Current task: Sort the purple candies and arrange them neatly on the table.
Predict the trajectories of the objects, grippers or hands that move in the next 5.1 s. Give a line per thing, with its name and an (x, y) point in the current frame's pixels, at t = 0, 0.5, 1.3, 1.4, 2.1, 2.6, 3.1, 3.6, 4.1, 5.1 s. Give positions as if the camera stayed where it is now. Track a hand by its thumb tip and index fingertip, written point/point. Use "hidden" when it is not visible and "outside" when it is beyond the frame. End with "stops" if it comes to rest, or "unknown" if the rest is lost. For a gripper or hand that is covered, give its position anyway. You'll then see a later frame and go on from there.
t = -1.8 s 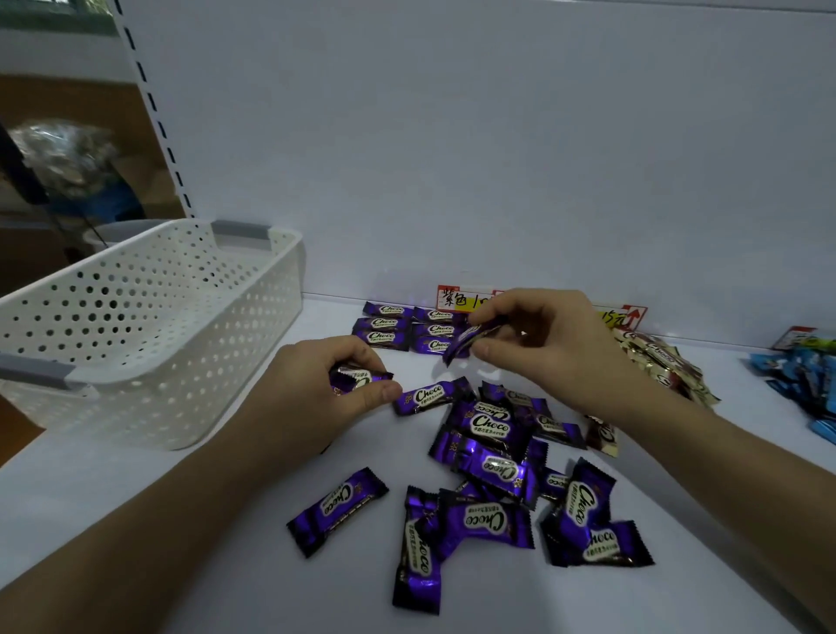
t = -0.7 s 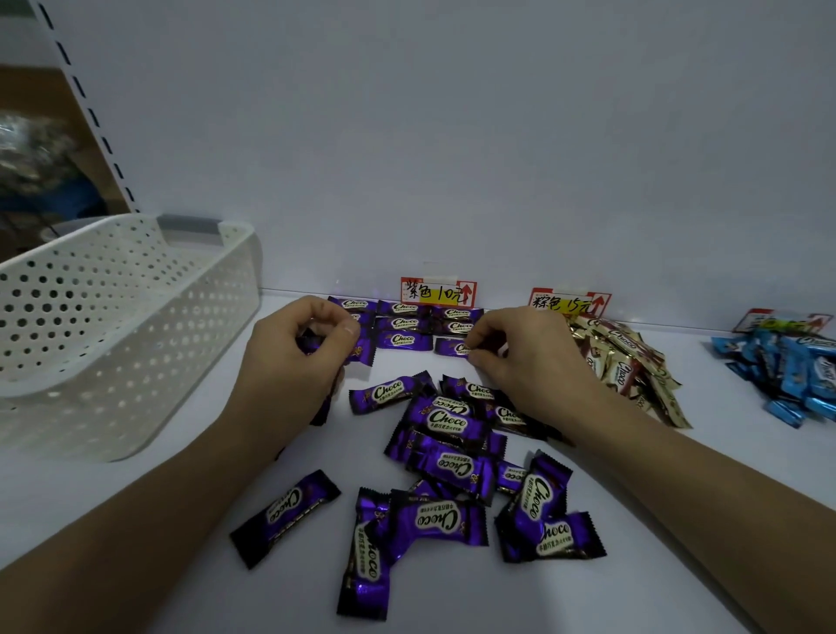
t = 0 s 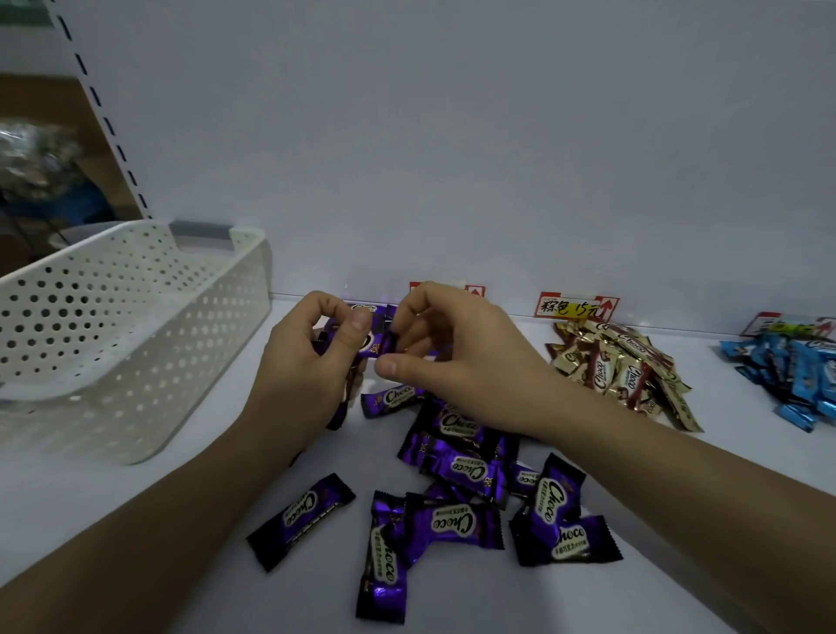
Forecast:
small handful of purple candies: (337, 350) (327, 362) (351, 403) (359, 397) (276, 382) (264, 375) (256, 348) (274, 359) (305, 377) (304, 368)
purple Choco candy: (374, 335) (397, 352) (423, 336) (426, 336) (343, 366) (338, 359) stops
purple Choco candy: hidden hidden hidden hidden hidden hidden (292, 387) (386, 399) (421, 378) (422, 372)
left hand: (364, 311)/(356, 332) (361, 349)/(341, 363) (378, 388)/(326, 362) (376, 379)/(336, 358) (289, 339)/(299, 342) (277, 346)/(281, 343) (278, 336)/(280, 325) (295, 344)/(312, 320) (301, 338)/(339, 349) (292, 337)/(323, 346)
right hand: (380, 362)/(399, 335) (420, 349)/(415, 324) (427, 313)/(450, 319) (431, 314)/(451, 316) (342, 367)/(336, 342) (363, 362)/(358, 366) (296, 401)/(331, 368) (404, 390)/(393, 394) (437, 381)/(420, 374) (422, 380)/(429, 357)

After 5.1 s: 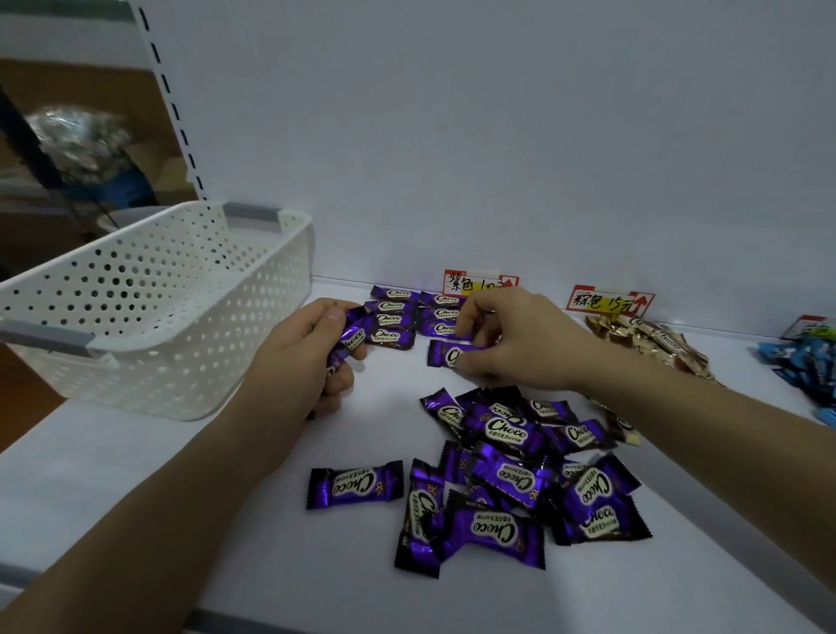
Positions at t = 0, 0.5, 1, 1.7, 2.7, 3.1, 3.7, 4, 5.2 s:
small handful of purple candies: (347, 342) (349, 344) (353, 344) (369, 338) (381, 348) (379, 352) (360, 353) (337, 325) (317, 367)
purple Choco candy: (456, 354) (443, 349) stops
purple Choco candy: hidden hidden hidden (525, 321) (499, 355) stops
purple Choco candy: hidden hidden hidden hidden hidden hidden (429, 311) (490, 301) (381, 369)
left hand: (338, 313)/(366, 323) (337, 325)/(352, 314) (369, 345)/(370, 329) (379, 329)/(397, 326) (384, 336)/(402, 339) (395, 355)/(401, 332) (359, 355)/(381, 320) (357, 338)/(381, 327) (328, 366)/(333, 370)
right hand: (456, 362)/(464, 340) (453, 349)/(451, 352) (442, 325)/(442, 326) (524, 334)/(526, 320) (504, 351)/(503, 350) (531, 341)/(507, 337) (466, 305)/(452, 300) (523, 293)/(516, 292) (384, 349)/(391, 352)

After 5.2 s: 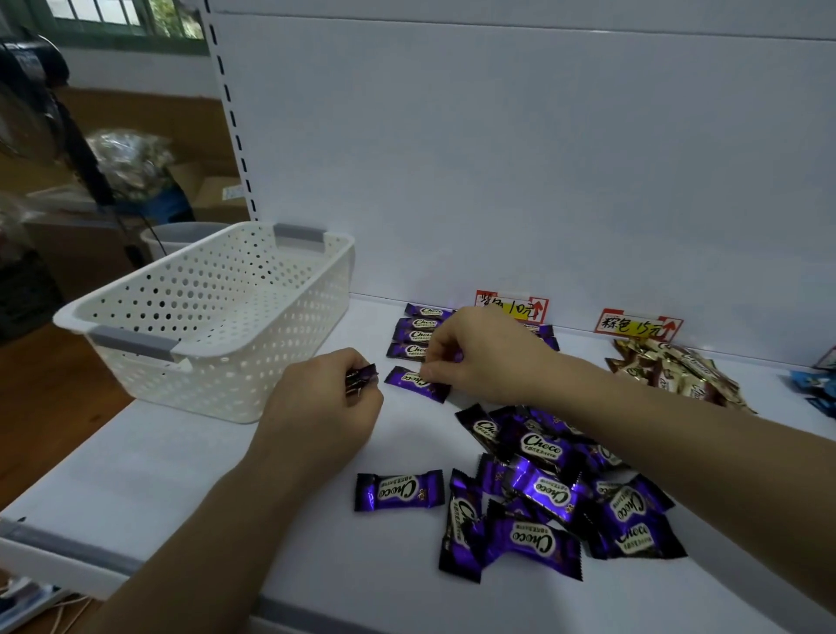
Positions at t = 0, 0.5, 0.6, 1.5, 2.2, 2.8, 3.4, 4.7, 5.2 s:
small handful of purple candies: (361, 379) (350, 364) (348, 363) (411, 349) (437, 327) (422, 318) (420, 316) (401, 300) (401, 299)
left hand: (370, 378)/(374, 382) (355, 364)/(342, 390) (355, 362)/(341, 388) (429, 347)/(424, 369) (448, 323)/(466, 331) (433, 313)/(446, 324) (430, 311)/(441, 323) (413, 295)/(426, 309) (417, 292)/(426, 306)
right hand: (421, 365)/(427, 367) (405, 384)/(405, 379) (398, 375)/(407, 372) (563, 317)/(555, 319) (553, 353)/(552, 350) (542, 353)/(539, 354) (544, 350)/(539, 355) (469, 346)/(477, 342) (477, 321)/(476, 326)

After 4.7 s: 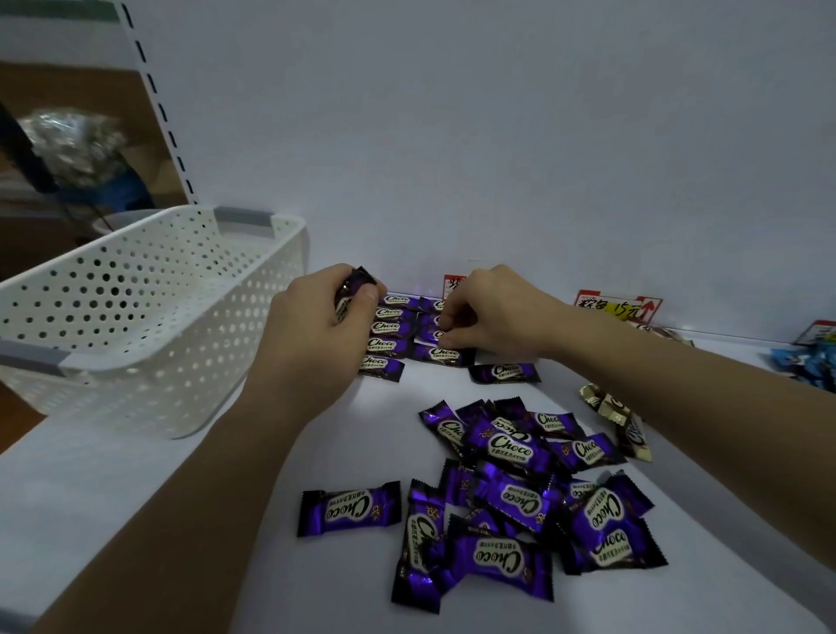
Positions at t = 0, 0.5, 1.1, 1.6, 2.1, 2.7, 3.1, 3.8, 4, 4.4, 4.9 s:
small handful of purple candies: (353, 290) (352, 289) (354, 290) (351, 289) (366, 299) (370, 307) (378, 314) (402, 347) (389, 332) (337, 365) (333, 356)
purple Choco candy: hidden hidden hidden hidden hidden hidden hidden (444, 347) (458, 348) (443, 378) (433, 382)
left hand: (366, 284)/(383, 299) (368, 280)/(383, 296) (368, 280)/(384, 296) (366, 277)/(382, 293) (377, 294)/(389, 308) (385, 300)/(392, 321) (391, 309)/(401, 325) (435, 358)/(447, 336) (393, 303)/(397, 348) (345, 375)/(353, 383) (338, 360)/(358, 365)
right hand: (436, 337)/(445, 332) (444, 309)/(444, 314) (448, 337)/(440, 328) (436, 359)/(432, 348) (505, 365)/(502, 355) (501, 365)/(505, 357) (521, 343)/(505, 337) (464, 337)/(448, 314) (487, 335)/(466, 325) (422, 352)/(398, 328) (439, 385)/(439, 385)

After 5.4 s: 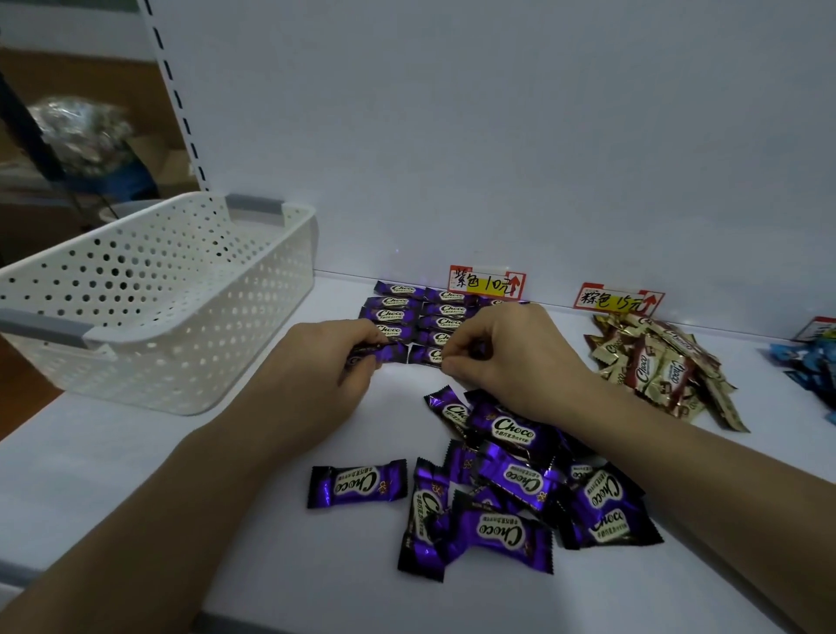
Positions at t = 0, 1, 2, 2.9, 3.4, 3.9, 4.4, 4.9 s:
purple Choco candy: hidden (520, 335) (510, 371) (523, 372) stops
large handful of purple candies: (500, 481) (493, 480) (520, 491) (521, 438) (482, 416) (421, 373) (395, 363) (408, 403)
purple Choco candy: hidden hidden hidden hidden hidden (471, 389) (504, 351) (522, 344)
left hand: (371, 357)/(385, 344) (504, 476)/(520, 399) (567, 568)/(587, 451) (550, 465)/(517, 403) (523, 420)/(518, 384) (455, 359)/(454, 352) (429, 349)/(421, 346) (415, 432)/(384, 395)
right hand: (442, 360)/(442, 361) (553, 361)/(551, 346) (526, 373)/(522, 371) (609, 380)/(594, 384) (608, 383)/(594, 389) (468, 407)/(452, 362) (509, 361)/(500, 389) (523, 331)/(510, 338)

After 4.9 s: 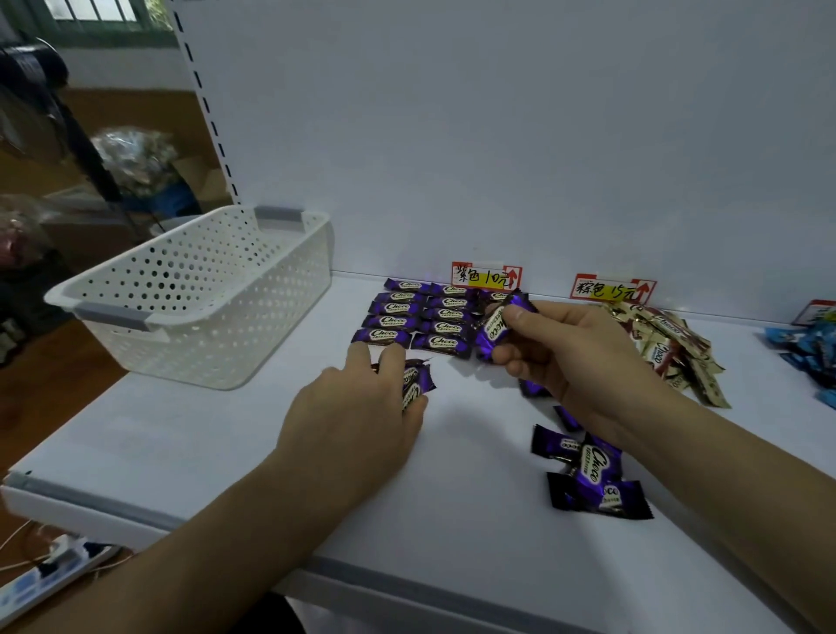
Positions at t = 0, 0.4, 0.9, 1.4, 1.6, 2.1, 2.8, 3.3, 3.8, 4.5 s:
large handful of purple candies: (410, 383) (422, 375) (332, 351) (300, 349) (297, 347) (308, 353) (327, 361) stops
purple Choco candy: (500, 324) (490, 323) (425, 399) (385, 369) (369, 353) (376, 353) stops
left hand: (414, 406)/(387, 374) (406, 389)/(407, 344) (350, 340)/(345, 323) (308, 326)/(316, 343) (304, 326)/(312, 350) (320, 336)/(332, 350) (336, 339)/(348, 356) (334, 340)/(350, 355) (336, 339)/(346, 362) (338, 339)/(346, 364)
right hand: (504, 314)/(493, 321) (510, 312)/(500, 300) (413, 377)/(405, 353) (405, 367)/(400, 379) (392, 355)/(381, 366) (391, 312)/(376, 317) (467, 393)/(449, 391) (442, 396)/(418, 374) (443, 380)/(438, 368) (461, 366)/(450, 377)

